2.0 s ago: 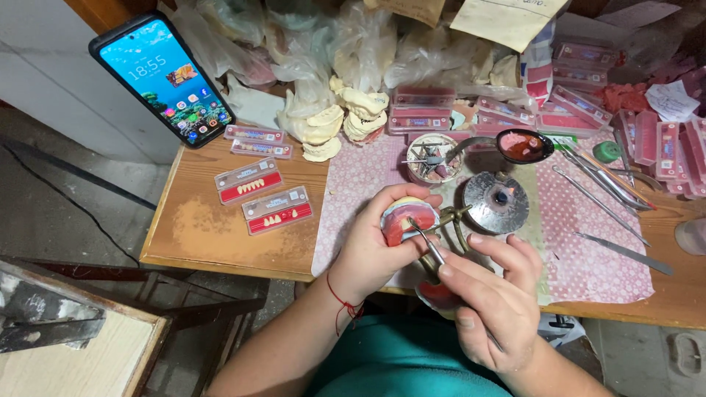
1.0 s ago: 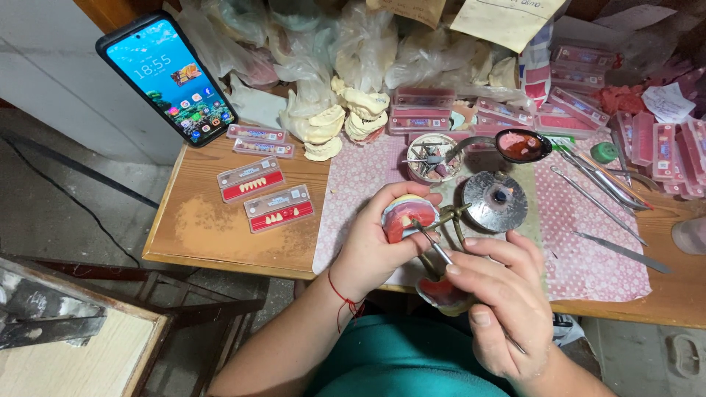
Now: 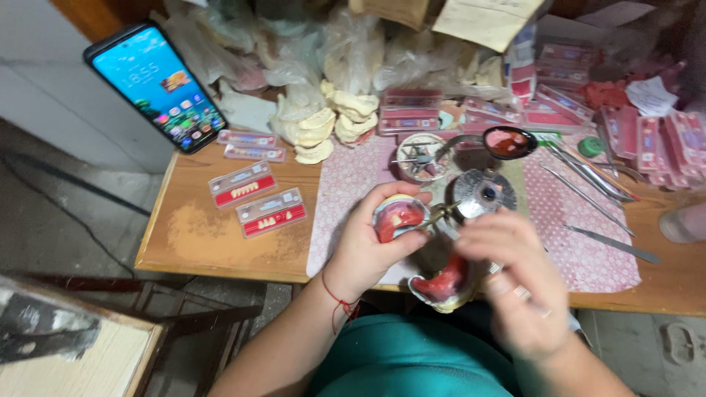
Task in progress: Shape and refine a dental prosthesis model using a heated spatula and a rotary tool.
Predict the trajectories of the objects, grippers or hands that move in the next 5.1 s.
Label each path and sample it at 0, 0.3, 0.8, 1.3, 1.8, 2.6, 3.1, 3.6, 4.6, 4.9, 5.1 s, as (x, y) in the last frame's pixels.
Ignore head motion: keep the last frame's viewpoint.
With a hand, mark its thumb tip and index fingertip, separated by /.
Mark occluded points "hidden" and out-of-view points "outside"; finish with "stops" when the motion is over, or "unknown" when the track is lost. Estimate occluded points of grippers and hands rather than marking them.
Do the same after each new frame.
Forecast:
brass articulator with wax denture models: (425, 243) (431, 245) (432, 251) (427, 245) (425, 245) (425, 245) (429, 248) (431, 250) (343, 249) (202, 282) (155, 298)
metal wax spatula: (502, 276) (581, 181) (577, 187) (476, 256) (463, 269) (468, 268) (595, 191) (603, 194) (556, 227) (549, 224) (549, 224)
left hand: (428, 237)/(417, 196) (428, 239)/(416, 198) (430, 240)/(417, 198) (430, 238)/(417, 197) (425, 238)/(415, 197) (427, 236)/(416, 195) (428, 237)/(416, 195) (430, 237)/(417, 195) (330, 224)/(309, 188) (180, 265)/(150, 233) (131, 286)/(95, 254)
right hand: (504, 276)/(471, 248) (608, 177)/(582, 171) (607, 188)/(583, 182) (491, 269)/(466, 249) (470, 289)/(451, 265) (475, 287)/(456, 263) (604, 185)/(588, 173) (626, 202)/(600, 186) (547, 226)/(552, 229) (390, 299)/(408, 234) (332, 337)/(340, 249)

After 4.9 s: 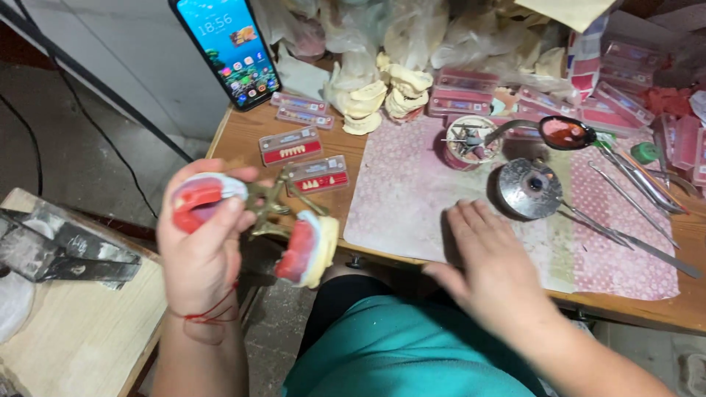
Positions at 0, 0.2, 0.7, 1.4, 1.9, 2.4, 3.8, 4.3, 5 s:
brass articulator with wax denture models: (259, 221) (217, 228) (204, 238) (277, 225) (419, 223) (451, 216) (450, 221) stops
left hand: (244, 201)/(219, 167) (199, 212)/(170, 178) (181, 215)/(156, 185) (264, 201)/(239, 164) (414, 200)/(407, 161) (451, 195)/(452, 160) (440, 212)/(463, 176) (453, 208)/(465, 179) (458, 212)/(467, 181)
right hand: (425, 271)/(452, 210) (362, 300)/(383, 216) (369, 180)/(369, 173) (393, 170)/(392, 162) (516, 238)/(509, 241) (523, 238)/(523, 233) (466, 226)/(458, 222) (467, 230)/(462, 225) (470, 233)/(472, 224)

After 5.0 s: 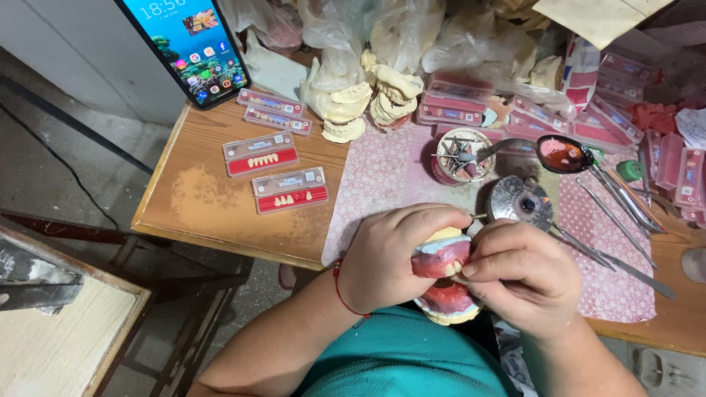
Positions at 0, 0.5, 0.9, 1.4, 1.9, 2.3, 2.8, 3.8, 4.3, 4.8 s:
right hand: (465, 281)/(467, 271) (466, 292)/(465, 276) (470, 296)/(464, 278) (469, 288)/(465, 272) (471, 280)/(466, 270) stops

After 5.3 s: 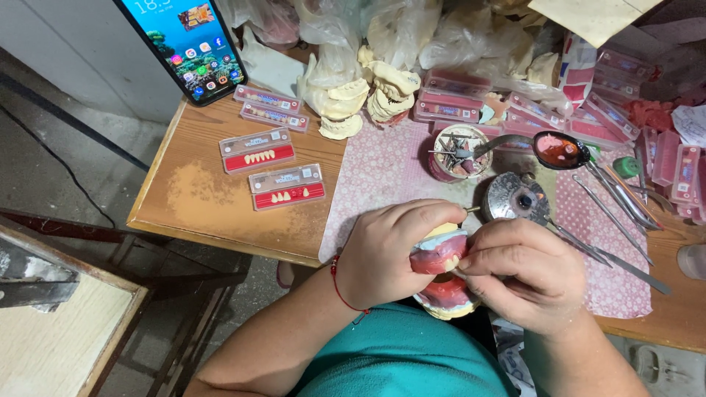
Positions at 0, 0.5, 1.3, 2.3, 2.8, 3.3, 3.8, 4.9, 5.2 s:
brass articulator with wax denture models: (443, 268) (446, 257) (479, 242) (474, 243) (471, 244) (466, 244) (469, 242) (461, 243) (461, 243)
metal wax spatula: (580, 243) (594, 245) (644, 251) (640, 200) (610, 241) (552, 258) (639, 196) (541, 264) (541, 264)
left hand: (449, 246)/(459, 216) (446, 244)/(450, 206) (483, 244)/(464, 183) (467, 250)/(468, 196) (466, 245)/(466, 191) (463, 245)/(462, 190) (464, 245)/(464, 194) (461, 243)/(458, 190) (459, 241)/(457, 189)
right hand: (466, 273)/(463, 265) (607, 248)/(608, 216) (618, 240)/(610, 228) (647, 200)/(620, 186) (622, 242)/(589, 228) (567, 273)/(539, 253) (655, 198)/(634, 189) (557, 275)/(528, 257) (556, 278)/(526, 259)

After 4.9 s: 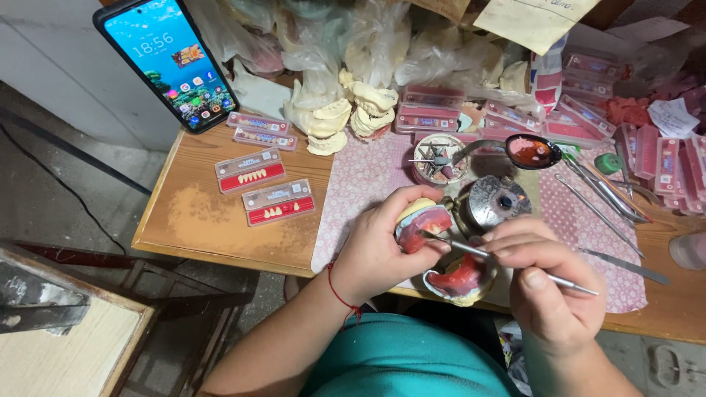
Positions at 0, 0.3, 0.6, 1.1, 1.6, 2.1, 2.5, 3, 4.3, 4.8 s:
metal wax spatula: (510, 262) (509, 262) (505, 258) (573, 225) (601, 195) (519, 246) (506, 257) (504, 260) (505, 256) (512, 256)
right hand: (530, 273)/(504, 258) (528, 275)/(503, 260) (523, 275)/(499, 257) (594, 230)/(573, 216) (617, 196)/(602, 188) (544, 256)/(514, 241) (525, 270)/(499, 252) (520, 279)/(495, 258) (523, 274)/(497, 253) (533, 271)/(507, 251)

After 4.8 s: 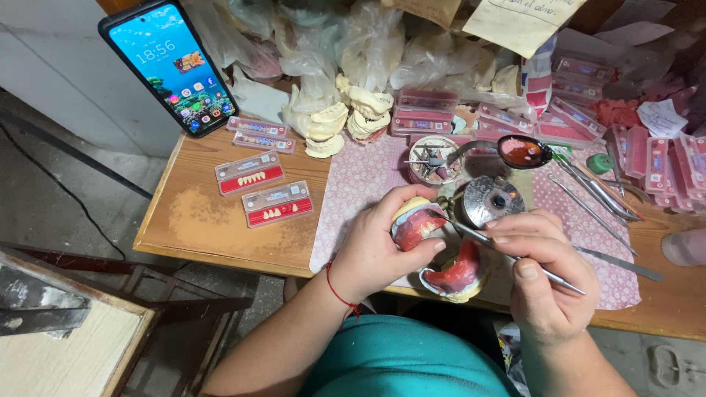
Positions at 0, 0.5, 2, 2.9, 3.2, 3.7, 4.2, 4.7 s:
brass articulator with wax denture models: (438, 245) (442, 245) (444, 245) (421, 228) stops
metal wax spatula: (504, 253) (544, 249) (571, 242) (482, 300) (455, 305) (443, 309) (444, 307) (453, 306)
left hand: (437, 245)/(430, 196) (438, 245)/(432, 196) (435, 234)/(432, 196) (423, 236)/(429, 200) (422, 236)/(428, 200) (419, 237)/(427, 203) (415, 238)/(425, 203) (409, 240)/(423, 202)
right hand: (524, 266)/(500, 247) (558, 263)/(537, 240) (549, 230)/(548, 214) (431, 258)/(457, 276) (420, 264)/(439, 280) (414, 265)/(426, 277) (413, 263)/(425, 276) (413, 256)/(423, 263)

